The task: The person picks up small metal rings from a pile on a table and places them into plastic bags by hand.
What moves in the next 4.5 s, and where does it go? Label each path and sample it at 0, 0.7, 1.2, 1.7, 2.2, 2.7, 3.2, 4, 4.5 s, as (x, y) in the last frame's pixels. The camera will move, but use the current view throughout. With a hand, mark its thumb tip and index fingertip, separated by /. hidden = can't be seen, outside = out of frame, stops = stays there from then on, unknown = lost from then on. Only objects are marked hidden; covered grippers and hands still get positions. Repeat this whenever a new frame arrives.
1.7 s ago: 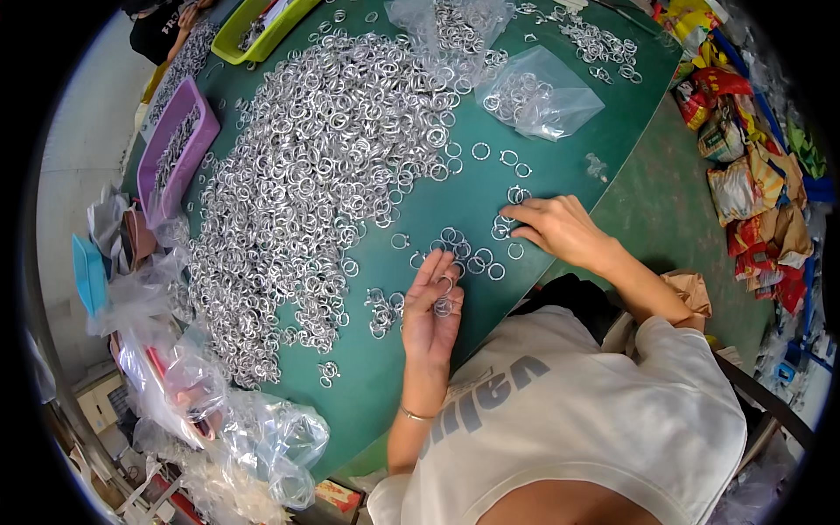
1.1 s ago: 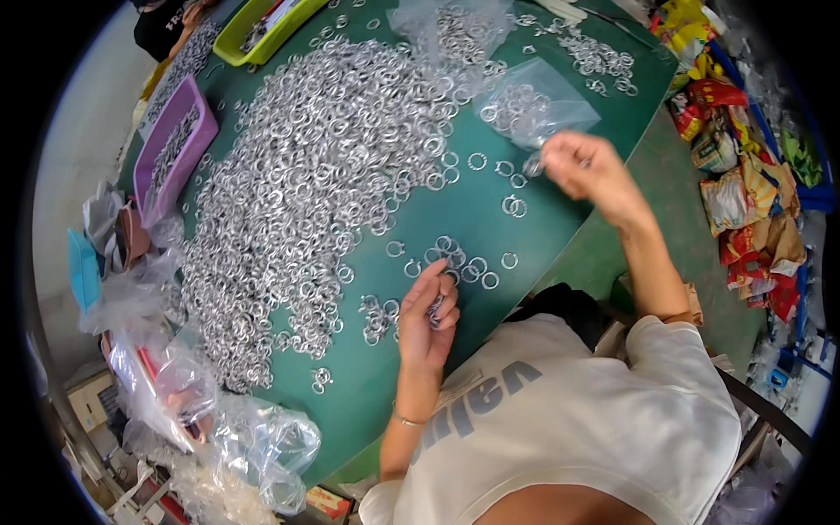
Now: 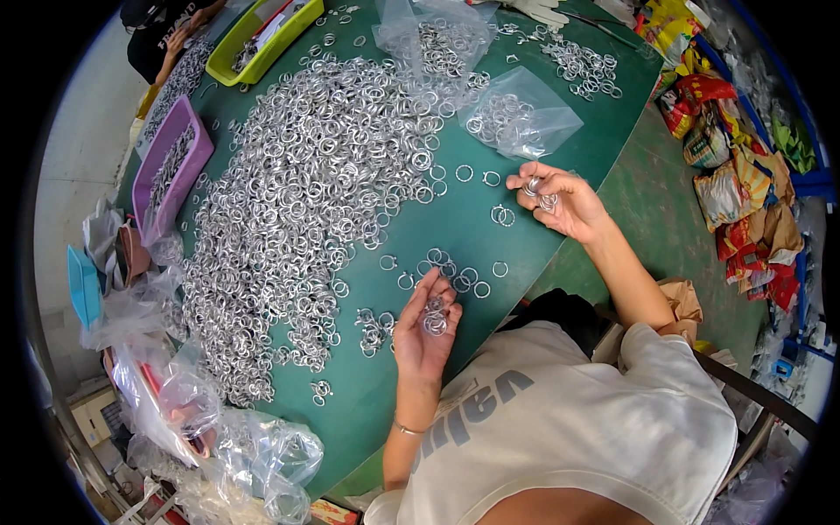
handful of silver metal rings: (539, 194) (541, 199) (507, 226) (485, 225) (567, 150) hidden hidden hidden (421, 255)
tangled cluster of silver rings: (374, 329) (374, 329) (374, 329) (374, 329) (374, 329) (374, 329) (374, 329) (381, 328) (380, 274)
left hand: (417, 290)/(433, 269) (435, 301)/(427, 290) (416, 303)/(407, 295) (403, 301)/(390, 292) (409, 291)/(384, 279) (407, 317)/(389, 307) (394, 341)/(387, 337) (367, 356)/(361, 355) (381, 356)/(358, 348)
right hand: (536, 163)/(526, 172) (515, 204)/(516, 181) (484, 232)/(474, 218) (454, 237)/(463, 236) (534, 151)/(536, 152) (529, 147)/(536, 161) (416, 320)/(408, 306) (392, 308)/(394, 305) (393, 267)/(396, 265)

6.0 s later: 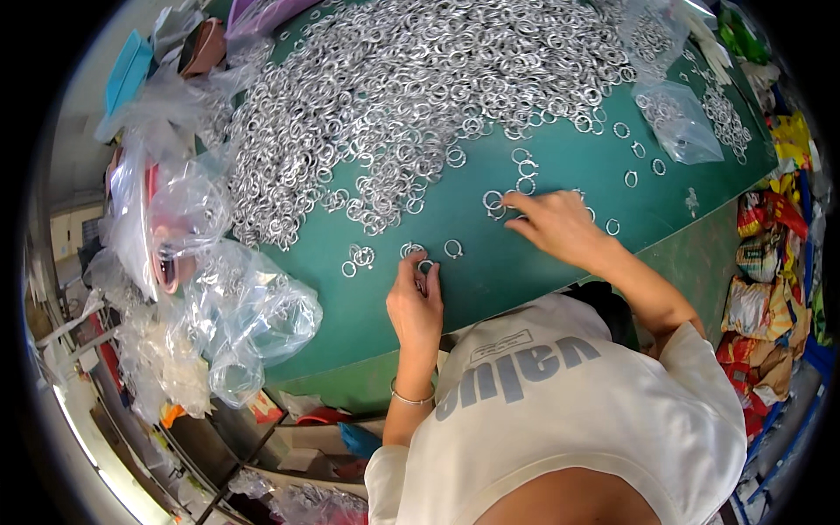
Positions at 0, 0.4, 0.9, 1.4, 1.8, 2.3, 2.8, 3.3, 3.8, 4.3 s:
bunch of silver metal rings: hidden hidden hidden hidden hidden (449, 289) (441, 282) (440, 282) (448, 280) (464, 267)
handful of silver metal rings: hidden hidden hidden (521, 231) (512, 241) (502, 232) (509, 232) (519, 232) (580, 221) (669, 47)
left hand: (435, 267)/(422, 257) (447, 271)/(427, 257) (409, 276)/(398, 268) (465, 262)/(456, 253) (443, 258)/(451, 259) (439, 252)/(467, 247) (410, 257)/(445, 224) (397, 264)/(440, 219) (444, 274)/(444, 223) (434, 249)/(464, 218)
right hand: (512, 222)/(512, 206) (515, 215)/(521, 203) (517, 195)/(514, 206) (508, 208)/(506, 219) (502, 219)/(489, 231) (482, 228)/(472, 240) (513, 187)/(478, 211) (531, 187)/(477, 198) (590, 188)/(553, 188) (675, 31)/(656, 28)

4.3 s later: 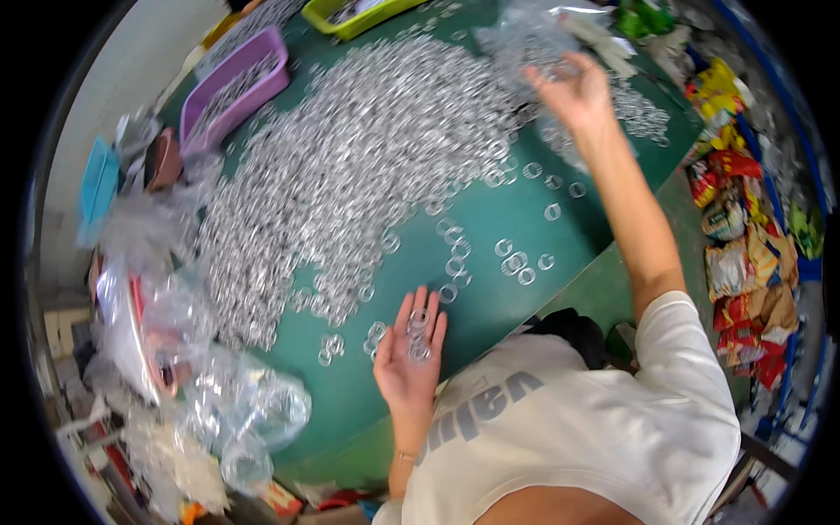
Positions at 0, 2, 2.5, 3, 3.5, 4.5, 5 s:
left hand: (388, 328)/(410, 295) (394, 359)/(382, 358) (359, 398)/(359, 394) (347, 360)/(332, 355) (355, 365)/(345, 361) (359, 363)/(344, 360) (342, 386)/(334, 384)
right hand: (558, 53)/(545, 56) (402, 326)/(382, 334) (293, 408)/(277, 386) (350, 335)/(342, 333) (389, 317)/(378, 306) (355, 347)/(348, 343) (260, 427)/(251, 424)

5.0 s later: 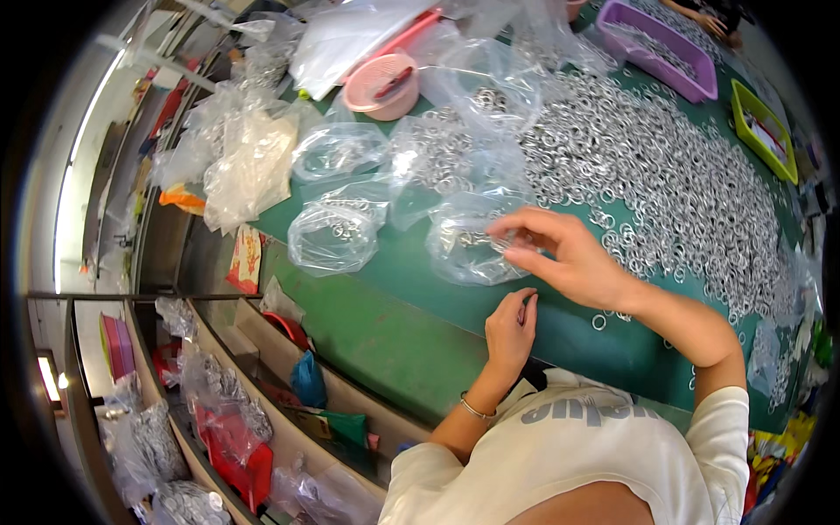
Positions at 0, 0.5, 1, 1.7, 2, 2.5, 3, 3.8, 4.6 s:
bunch of silver metal rings: hidden hidden hidden hidden hidden hidden (519, 341) (548, 333) (569, 324)
left hand: (536, 297)/(533, 289) (511, 295)/(508, 289) (346, 160)/(352, 166) (338, 164)/(347, 181) (312, 217)/(323, 209) (524, 302)/(536, 300) (525, 306)/(542, 296) (553, 304)/(563, 303) (544, 291)/(584, 285)
right hand: (511, 248)/(494, 233) (368, 167)/(368, 161) (366, 157)/(356, 129) (348, 128)/(343, 124) (566, 220)/(562, 213) (574, 284)/(577, 281) (588, 169)/(575, 158) (552, 170)/(551, 175) (615, 303)/(615, 296)

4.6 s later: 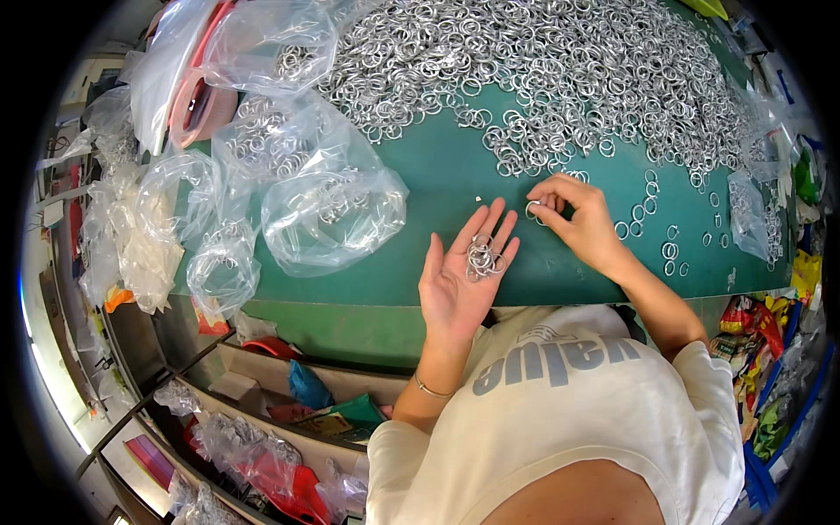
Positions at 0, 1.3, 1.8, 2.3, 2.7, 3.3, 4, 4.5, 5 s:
bunch of silver metal rings: (482, 257) (579, 250) (512, 277) (511, 278) (518, 276) (515, 276) (521, 259) (533, 266) (538, 262)
left hand: (435, 232)/(484, 205) (535, 201)/(596, 204) (508, 232)/(526, 242) (514, 239)/(532, 236) (520, 237)/(536, 232) (519, 240)/(534, 232) (546, 239)/(553, 230) (534, 242)/(556, 244) (532, 222)/(563, 226)
right hand: (534, 209)/(532, 200) (632, 242)/(624, 229) (578, 204)/(579, 182) (564, 226)/(568, 212) (595, 218)/(582, 221) (574, 231)/(569, 212) (569, 239)/(563, 229) (617, 217)/(608, 204) (595, 204)/(601, 199)

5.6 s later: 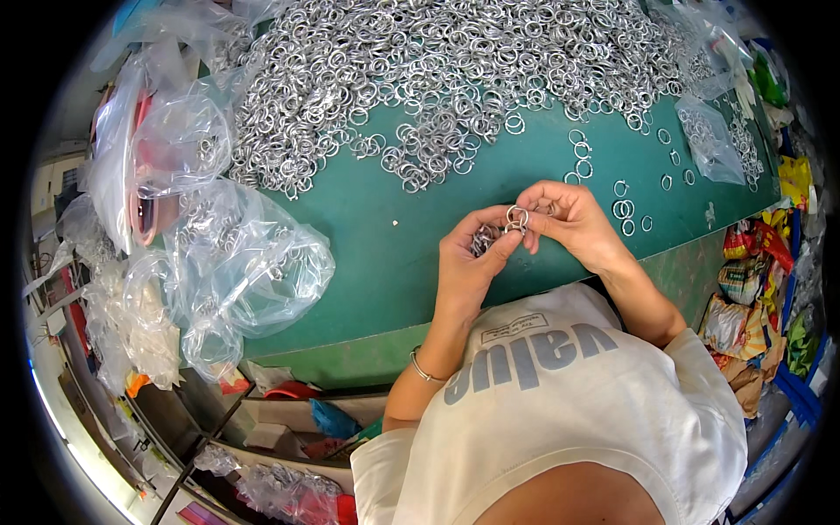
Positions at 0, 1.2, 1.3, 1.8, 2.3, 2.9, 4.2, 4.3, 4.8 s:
bunch of silver metal rings: (484, 240) (469, 261) (464, 259) (460, 250) (467, 256) (467, 263) hidden hidden (522, 227)
few interlocked silver rings: (516, 219) (513, 232) (509, 231) (498, 225) (498, 221) (501, 231) hidden hidden hidden
left hand: (511, 228)/(508, 211) (503, 249)/(500, 228) (493, 243)/(496, 230) (483, 229)/(488, 216) (496, 239)/(490, 225) (497, 242)/(499, 236) (488, 191)/(492, 176) (505, 194)/(507, 180) (516, 184)/(540, 182)
right hand: (524, 213)/(518, 212) (526, 222)/(510, 217) (524, 225)/(507, 219) (520, 219)/(514, 239) (525, 216)/(516, 238) (523, 204)/(521, 233) (595, 147)/(600, 131) (579, 147)/(590, 140) (589, 149)/(598, 150)

